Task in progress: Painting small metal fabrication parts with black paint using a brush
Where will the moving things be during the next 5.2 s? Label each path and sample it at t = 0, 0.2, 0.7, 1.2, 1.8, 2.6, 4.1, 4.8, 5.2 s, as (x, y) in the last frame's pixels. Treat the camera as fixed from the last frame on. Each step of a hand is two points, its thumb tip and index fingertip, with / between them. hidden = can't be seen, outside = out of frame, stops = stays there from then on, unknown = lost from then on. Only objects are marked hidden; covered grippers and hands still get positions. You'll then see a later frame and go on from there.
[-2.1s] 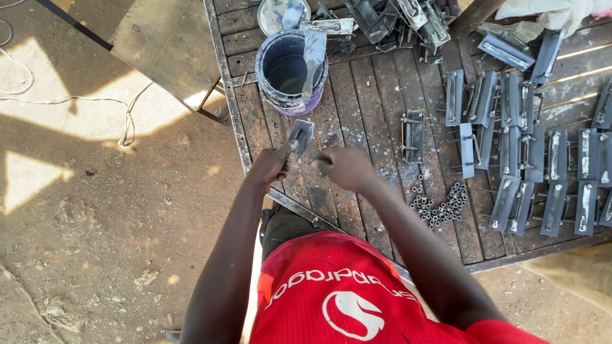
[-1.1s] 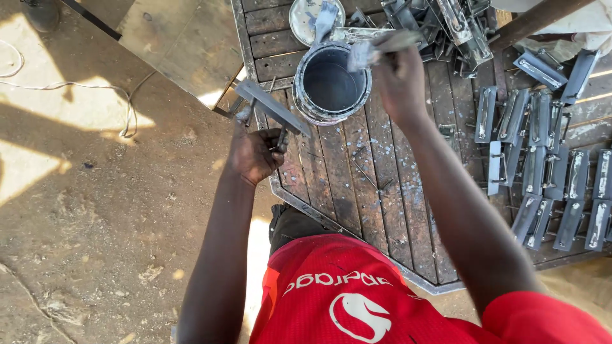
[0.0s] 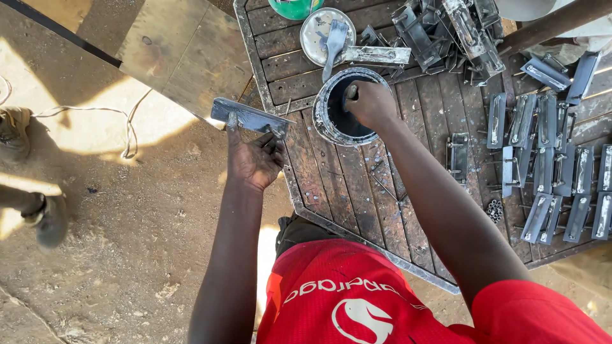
grey metal plate with handle: (250, 118) (248, 115) (266, 111) (299, 91) (305, 87) (308, 84) (317, 90) (304, 103) (316, 134)
paint brush: (351, 94) (355, 93) (390, 103) (389, 118) (388, 108) (409, 113) (421, 124) (422, 128) (437, 125)
left hand: (229, 124)/(270, 136) (229, 122)/(268, 132) (240, 107)/(278, 122) (271, 84)/(301, 107) (277, 75)/(319, 97) (284, 75)/(315, 97) (295, 77)/(321, 105) (293, 93)/(313, 126) (309, 162)/(287, 121)
right hand: (348, 103)/(349, 96) (356, 99)/(353, 96) (396, 111)/(394, 101) (387, 123)/(386, 114) (379, 114)/(377, 101) (400, 128)/(401, 111) (418, 127)/(417, 123) (421, 132)/(423, 131) (434, 129)/(438, 127)

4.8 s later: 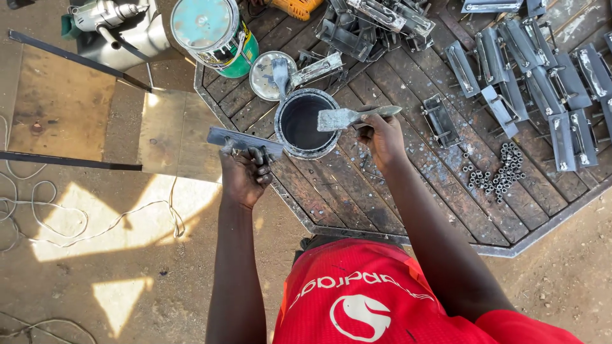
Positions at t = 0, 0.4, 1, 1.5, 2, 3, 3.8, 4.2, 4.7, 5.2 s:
grey metal plate with handle: (245, 143) (271, 162) (314, 188) (308, 181) (291, 165) (276, 150) (262, 168) (265, 176) (263, 188) (283, 180)
paint brush: (356, 117) (364, 109) (334, 119) (337, 112) (349, 95) (349, 95) (374, 113) (333, 117) (320, 103) (320, 105)
left hand: (233, 140)/(261, 158) (275, 187)/(243, 162) (301, 211)/(298, 161) (298, 208)/(294, 158) (274, 201)/(283, 154) (269, 180)/(268, 151) (257, 176)/(260, 182) (254, 186)/(271, 198) (250, 196)/(271, 207) (263, 188)/(289, 198)
right hand: (364, 119)/(368, 116) (372, 112)/(376, 107) (347, 110)/(339, 99) (350, 102)/(348, 94) (363, 88)/(369, 85) (364, 87)/(367, 76) (382, 114)/(387, 106) (342, 136)/(332, 122) (331, 128)/(320, 121) (374, 115)/(372, 107)

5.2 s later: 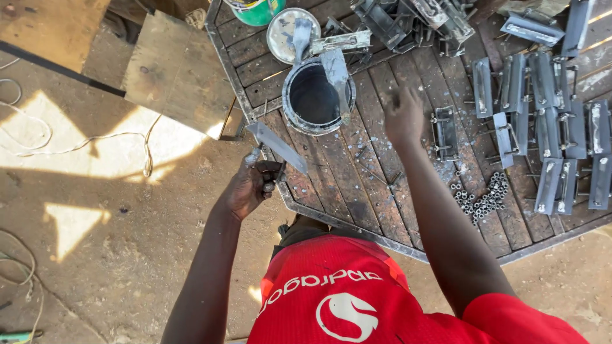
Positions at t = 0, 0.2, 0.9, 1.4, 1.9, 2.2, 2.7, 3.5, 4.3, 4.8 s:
grey metal plate with handle: (278, 146) (295, 163) (340, 162) (359, 153) (364, 161) (360, 160) (359, 161) (368, 179) (462, 178) (526, 175)
metal plate with two bolts: (374, 175) (374, 173) (394, 149) (397, 160) (390, 168) (386, 169) (384, 167) (375, 178) (466, 179) (519, 174)
left hand: (256, 149)/(280, 167) (270, 161)/(292, 181) (319, 159)/(340, 184) (338, 150)/(354, 179) (344, 155)/(356, 183) (336, 157)/(354, 183) (334, 160)/(353, 186) (357, 174)/(371, 201) (360, 169)/(365, 176) (365, 166)/(367, 171)
right hand: (388, 107)/(387, 98) (369, 161)/(373, 165) (397, 157)/(392, 151) (406, 171)/(402, 167) (399, 179)/(397, 175) (394, 183)/(393, 178) (394, 182)/(391, 177) (388, 199)/(389, 173) (467, 196)/(482, 182) (521, 189)/(544, 185)

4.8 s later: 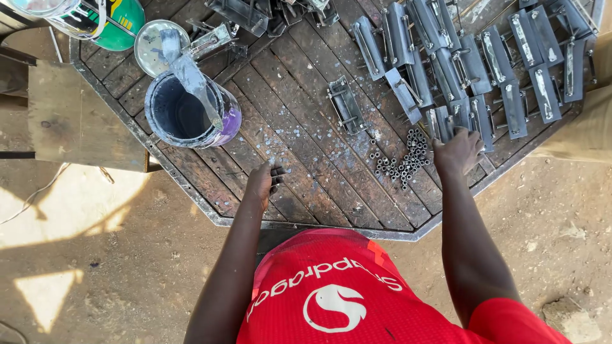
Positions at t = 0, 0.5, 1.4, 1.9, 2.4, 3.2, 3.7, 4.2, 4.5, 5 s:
dark bolted metal handle assembly: (346, 106) (346, 106) (332, 103) (270, 162) (248, 173) (222, 195) (227, 192) (235, 182) (235, 194) (231, 201)
left hand: (273, 163)/(280, 166) (277, 165)/(282, 168) (267, 171)/(276, 175) (257, 140)/(274, 138) (228, 164)/(248, 157) (197, 179)/(218, 168) (197, 176)/(223, 165) (204, 169)/(225, 161) (201, 180)/(224, 176) (199, 183)/(228, 181)
right hand: (435, 142)/(456, 132) (413, 133)/(417, 130) (336, 126)/(350, 112) (275, 170)/(272, 163) (268, 194)/(265, 191) (253, 222)/(242, 215) (252, 221)/(246, 215) (260, 211)/(262, 202) (259, 217)/(254, 206) (267, 223)/(259, 218)

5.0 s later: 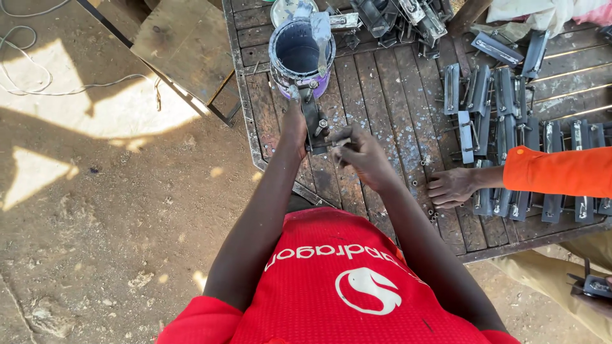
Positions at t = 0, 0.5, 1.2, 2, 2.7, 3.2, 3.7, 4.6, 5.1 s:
left hand: (297, 95)/(318, 108) (299, 107)/(289, 103) (305, 95)/(311, 109) (318, 106)/(317, 111) (318, 105)/(318, 115) (321, 103)/(316, 113) stops
right hand: (338, 149)/(335, 142) (339, 149)/(341, 137) (341, 141)/(335, 139) (341, 134)/(345, 126) (347, 145)/(343, 135) (344, 136)/(348, 132) (348, 147)/(343, 141) (351, 135)/(348, 141) (347, 140)/(347, 147)

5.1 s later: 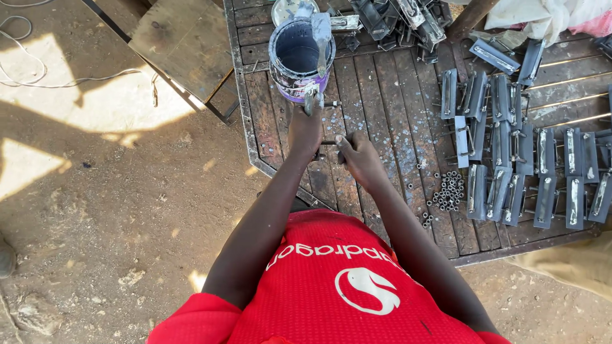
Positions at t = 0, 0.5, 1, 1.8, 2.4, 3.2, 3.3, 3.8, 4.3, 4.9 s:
dark bolted metal handle assembly: (314, 111) (321, 111) (336, 112) (329, 111) (328, 109) (338, 113) (339, 111) (343, 109) stops
left hand: (320, 101)/(311, 113) (329, 106)/(315, 109) (343, 115)/(321, 111) (337, 114)/(311, 104) (339, 113)/(313, 107) (349, 114)/(323, 102) (348, 113)/(323, 102) (353, 113)/(327, 101) (358, 115)/(334, 107) (355, 115)/(332, 107)
right hand: (342, 139)/(342, 147) (359, 126)/(353, 129) (359, 117)/(347, 126) (358, 134)/(349, 115) (358, 131)/(354, 109) (357, 121)/(358, 120) (354, 125)/(357, 114) (365, 121)/(364, 118) (360, 126)/(369, 121) (371, 123)/(363, 129)

